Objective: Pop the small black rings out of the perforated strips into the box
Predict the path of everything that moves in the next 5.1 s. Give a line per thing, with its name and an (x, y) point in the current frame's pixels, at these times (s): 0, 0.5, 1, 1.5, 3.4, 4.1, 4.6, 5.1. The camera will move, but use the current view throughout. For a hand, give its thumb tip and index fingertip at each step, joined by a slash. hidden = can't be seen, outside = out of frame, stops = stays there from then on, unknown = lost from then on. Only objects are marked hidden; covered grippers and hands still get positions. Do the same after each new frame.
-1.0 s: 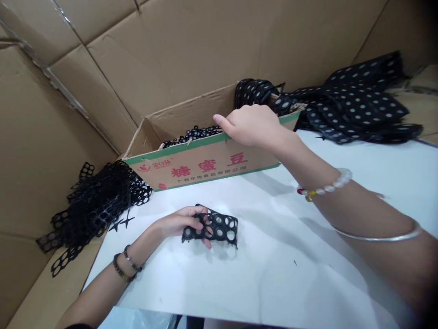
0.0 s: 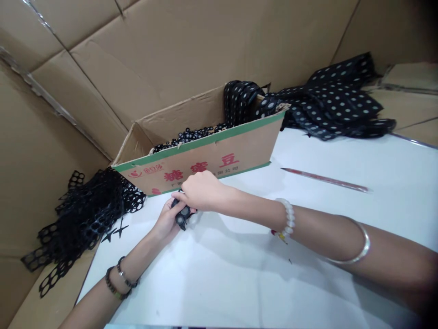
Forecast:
black perforated strip: (182, 213) (183, 202) (209, 244) (221, 235) (204, 204) (206, 196) (208, 201) (205, 213)
left hand: (187, 200)/(187, 202) (181, 198)/(186, 202) (194, 244)/(198, 251) (201, 220)/(199, 232) (193, 205)/(198, 211) (200, 219)/(193, 184) (204, 217)/(208, 218) (203, 224)/(208, 223)
right hand: (172, 194)/(189, 194) (171, 184)/(187, 185) unknown

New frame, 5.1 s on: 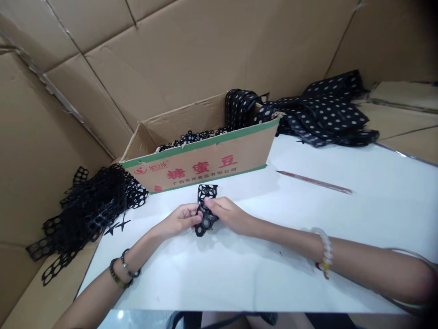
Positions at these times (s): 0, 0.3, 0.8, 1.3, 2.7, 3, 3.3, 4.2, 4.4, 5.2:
black perforated strip: (205, 208) (207, 204) (213, 198) (212, 193) (213, 198) (212, 198) (215, 195) (219, 196) stops
left hand: (203, 217)/(207, 218) (201, 216)/(203, 220) (202, 220)/(204, 224) (203, 216)/(204, 219) (202, 215)/(209, 219) (200, 211)/(212, 214) (203, 212)/(213, 207) (205, 219)/(205, 225) (187, 204)/(180, 214) (206, 215)/(199, 225)
right hand: (205, 199)/(208, 219) (208, 186)/(220, 200) (201, 112)/(218, 115) (201, 216)/(215, 222) (237, 75)/(246, 88) (209, 163)/(220, 158) (206, 217)/(221, 229) (212, 213)/(221, 231) (223, 197)/(232, 217) (209, 212)/(226, 224)

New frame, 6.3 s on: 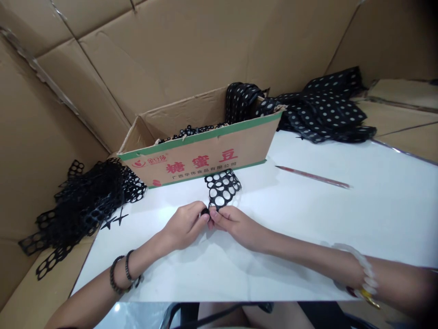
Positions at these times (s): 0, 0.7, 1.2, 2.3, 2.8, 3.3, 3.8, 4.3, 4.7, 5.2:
left hand: (207, 215)/(206, 223) (197, 204)/(199, 213) (203, 210)/(206, 217) (205, 216)/(199, 229) (194, 202)/(194, 212) (201, 214)/(197, 218) (201, 211)/(196, 216) (205, 216)/(199, 215) (205, 215)/(201, 216) (198, 212)/(203, 215)
right hand: (210, 210)/(213, 229) (211, 204)/(220, 224) (215, 198)/(223, 216) (207, 233)/(223, 223) (211, 215)/(210, 209) (210, 217)/(210, 215) (209, 221)/(208, 215) (208, 219)/(205, 215) (208, 221)/(208, 216) (207, 224)/(207, 221)

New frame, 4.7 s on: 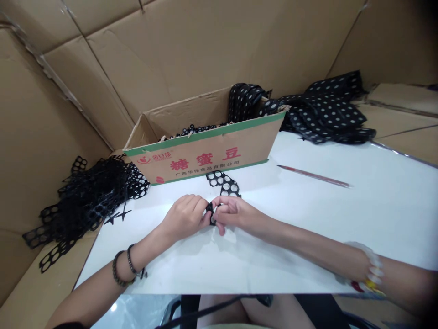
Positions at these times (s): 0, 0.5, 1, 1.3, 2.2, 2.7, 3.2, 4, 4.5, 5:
black perforated strip: (223, 189) (224, 190) (221, 194) (219, 196) (210, 208) (195, 222) (197, 224) (196, 232) (199, 239) (200, 241)
thin reddish pointed stick: (313, 175) (313, 175) (313, 175) (313, 175) (306, 185) (243, 207) (237, 215) hidden hidden (225, 225)
left hand: (209, 210)/(205, 212) (202, 207)/(206, 211) (199, 196)/(203, 209) (206, 202)/(210, 217) (193, 203)/(190, 220) (195, 202)/(193, 213) (198, 204)/(194, 214) (208, 211)/(203, 222) (212, 213)/(206, 228) (233, 262)/(223, 271)
right hand: (213, 216)/(213, 212) (212, 218)/(212, 216) (219, 210)/(220, 209) (220, 204)/(221, 204) (288, 177)/(298, 179) (225, 199)/(227, 211) (221, 208)/(226, 215) (225, 218)/(215, 215) (222, 218)/(213, 218) (216, 213)/(208, 212)

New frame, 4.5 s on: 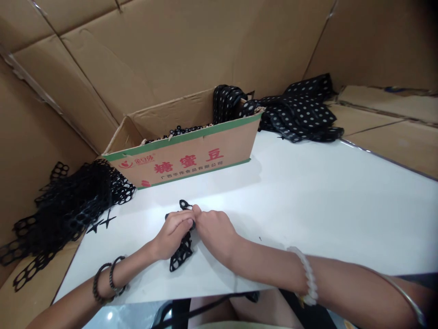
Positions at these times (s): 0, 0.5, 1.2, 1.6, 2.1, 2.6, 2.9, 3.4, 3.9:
black perforated strip: (181, 242) (180, 245) (170, 233) (169, 237) (168, 237) (172, 248) (174, 252) (178, 250) (173, 235)
thin reddish pointed stick: hidden (204, 227) (200, 209) (205, 196) (202, 214) hidden hidden hidden hidden
left hand: (192, 216)/(187, 231) (210, 264)/(202, 274) (179, 201)/(175, 212) (185, 206)/(180, 217) (180, 205)/(177, 214) (187, 206)/(188, 221) (186, 210)/(186, 227) (187, 213)/(185, 229) (175, 198)/(171, 208)
right hand: (206, 220)/(197, 219) (199, 214)/(192, 214) (198, 203)/(201, 205) (204, 190)/(208, 195) (201, 211)/(203, 212) (202, 216)/(196, 215) (201, 216)/(194, 215) (200, 217)/(193, 215) (210, 211)/(203, 209)

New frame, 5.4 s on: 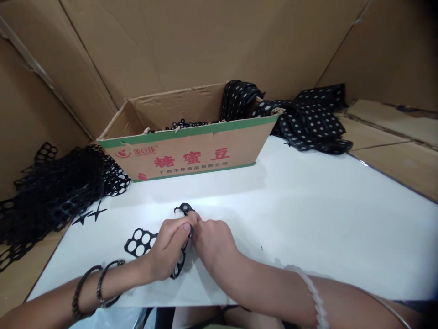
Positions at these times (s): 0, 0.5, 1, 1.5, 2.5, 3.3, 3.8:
black perforated strip: (161, 249) (157, 246) (155, 250) (157, 256) (164, 251) (154, 258) (169, 250)
left hand: (189, 221)/(186, 241) (190, 231)/(184, 249) (188, 236)/(184, 257) (185, 216)/(187, 231) (181, 212)/(179, 229) (193, 238)/(187, 260) (178, 207)/(174, 224)
right hand: (205, 238)/(194, 236) (200, 236)/(190, 232) (198, 240)/(189, 236) (201, 224)/(195, 222) (212, 235)/(202, 227) (203, 227)/(196, 221) (213, 217)/(197, 184)

